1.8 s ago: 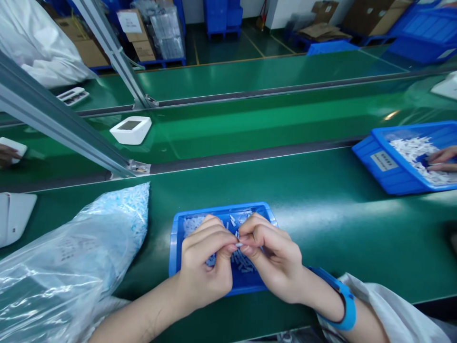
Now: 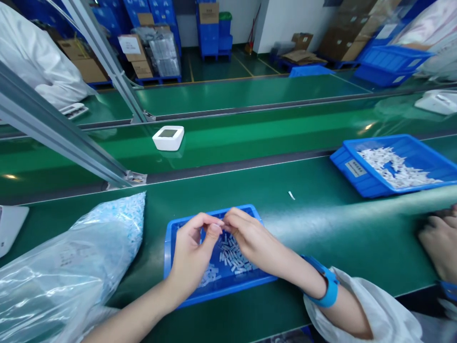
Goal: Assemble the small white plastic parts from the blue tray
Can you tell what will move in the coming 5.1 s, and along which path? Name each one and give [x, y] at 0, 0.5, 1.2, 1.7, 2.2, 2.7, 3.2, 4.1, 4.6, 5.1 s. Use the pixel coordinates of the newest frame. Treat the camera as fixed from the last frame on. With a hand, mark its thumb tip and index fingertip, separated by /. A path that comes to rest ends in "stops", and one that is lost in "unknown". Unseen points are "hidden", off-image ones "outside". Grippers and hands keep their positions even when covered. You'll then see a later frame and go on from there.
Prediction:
small white plastic part: hidden hidden [226, 241] [227, 238] [225, 235] [225, 236] [228, 246] [227, 245] [242, 211] [265, 209]
left hand: [221, 220]/[222, 225] [214, 216]/[212, 244] [220, 222]/[219, 248] [222, 223]/[222, 250] [221, 229]/[220, 253] [220, 228]/[222, 253] [223, 239]/[223, 262] [223, 249]/[229, 255] [223, 229]/[232, 232] [187, 253]/[202, 251]
right hand: [232, 226]/[223, 234] [233, 232]/[229, 235] [229, 235]/[225, 244] [230, 234]/[233, 247] [232, 242]/[224, 256] [229, 235]/[228, 246] [234, 245]/[234, 259] [233, 242]/[226, 247] [249, 207]/[249, 214] [253, 199]/[246, 202]

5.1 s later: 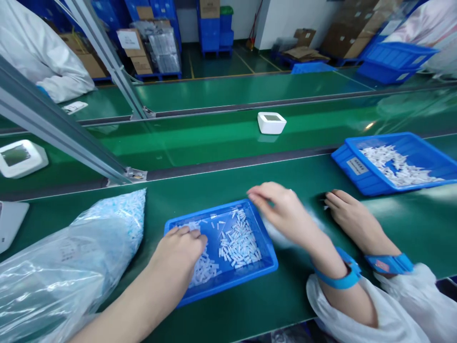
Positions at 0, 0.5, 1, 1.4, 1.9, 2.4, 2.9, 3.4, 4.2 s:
small white plastic part: [266, 206] [286, 204] hidden hidden hidden hidden hidden hidden hidden
left hand: [187, 249]/[202, 247] [191, 245]/[204, 248] [195, 243]/[206, 245] [189, 248]/[204, 247] [189, 242]/[200, 247] [217, 213]/[208, 213] [225, 214]/[222, 241] [228, 219]/[226, 249] [225, 222]/[221, 252]
right hand: [254, 196]/[247, 199] [231, 228]/[215, 221] [229, 229]/[220, 234] [228, 228]/[220, 234] [217, 229]/[217, 234] [225, 233]/[220, 234] [236, 225]/[229, 237] [233, 224]/[243, 231] [230, 230]/[237, 246]

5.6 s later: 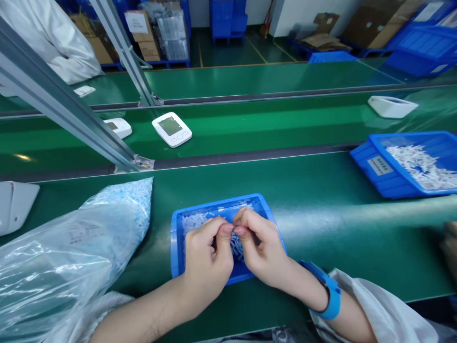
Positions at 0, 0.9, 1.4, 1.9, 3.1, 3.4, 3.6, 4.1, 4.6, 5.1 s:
small white plastic part: [233, 230] [235, 231] [273, 186] [293, 189] stops
small white plastic part: hidden hidden hidden hidden hidden [233, 208] [234, 214] [232, 219] stops
left hand: [226, 223]/[228, 247] [229, 224]/[234, 241] [218, 209]/[227, 211] [203, 233]/[214, 232] [226, 202]/[226, 223] [228, 201]/[226, 223] [233, 204]/[229, 225] [231, 206]/[228, 230] [231, 210]/[227, 237] [233, 210]/[230, 236]
right hand: [236, 226]/[241, 242] [240, 231]/[244, 246] [276, 188]/[273, 192] [238, 212]/[228, 213] [225, 210]/[221, 218] [235, 205]/[236, 212] [237, 209]/[242, 221] [236, 214]/[238, 227] [235, 222]/[236, 239] [237, 221]/[238, 239]

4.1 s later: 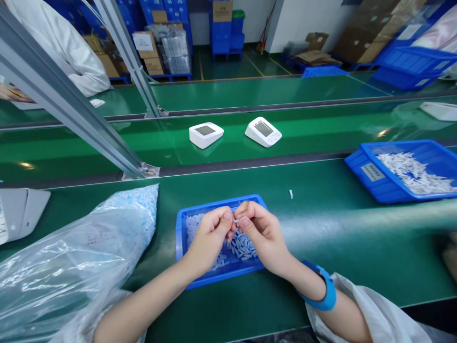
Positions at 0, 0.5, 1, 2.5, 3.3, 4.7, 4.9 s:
left hand: [235, 209]/[233, 232] [235, 213]/[232, 239] [237, 213]/[235, 238] [241, 220]/[241, 243] [236, 219]/[235, 239] [233, 218]/[238, 227] [233, 218]/[237, 227]
right hand: [240, 216]/[243, 228] [239, 225]/[240, 240] [241, 224]/[242, 240] [246, 216]/[249, 233] [241, 213]/[242, 226] [241, 217]/[246, 221] [239, 219]/[241, 224]

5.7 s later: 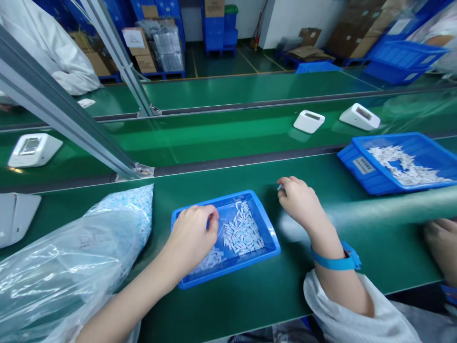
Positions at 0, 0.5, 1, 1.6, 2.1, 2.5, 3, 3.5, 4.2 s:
small white plastic part: [279, 187] [271, 182] stops
left hand: [215, 216]/[218, 223] [208, 232]/[213, 234] [210, 224]/[221, 222] [234, 227]/[220, 210] [236, 216]/[229, 223] [229, 214]/[233, 221] [232, 221]/[233, 231] [227, 222]/[232, 233] [230, 219]/[231, 234]
right hand: [284, 187]/[277, 185] [230, 224]/[224, 227] [229, 217]/[221, 219] [227, 226]/[223, 232] [233, 212]/[228, 216] [235, 211]/[236, 222] [237, 217]/[242, 229] [236, 221]/[244, 236] [236, 222]/[241, 234]

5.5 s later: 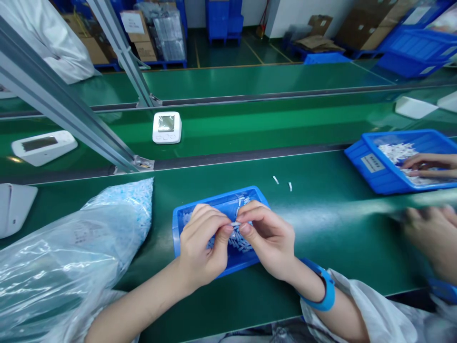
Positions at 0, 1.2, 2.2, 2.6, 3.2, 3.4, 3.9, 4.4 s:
small white plastic part: [235, 224] [238, 223] [238, 220] [239, 229] [298, 174] hidden hidden hidden
left hand: [231, 224]/[238, 230] [232, 223]/[236, 227] [232, 223]/[237, 227] [235, 230]/[243, 236] [227, 213]/[234, 209] [223, 213]/[232, 209] [210, 236]/[220, 237] [203, 227]/[213, 233]
right hand: [239, 224]/[238, 225] [239, 223]/[237, 223] [242, 220]/[240, 220] [242, 221]/[241, 230] [306, 173]/[299, 170] [312, 178]/[305, 182] [229, 236]/[231, 239] [224, 243]/[231, 248]

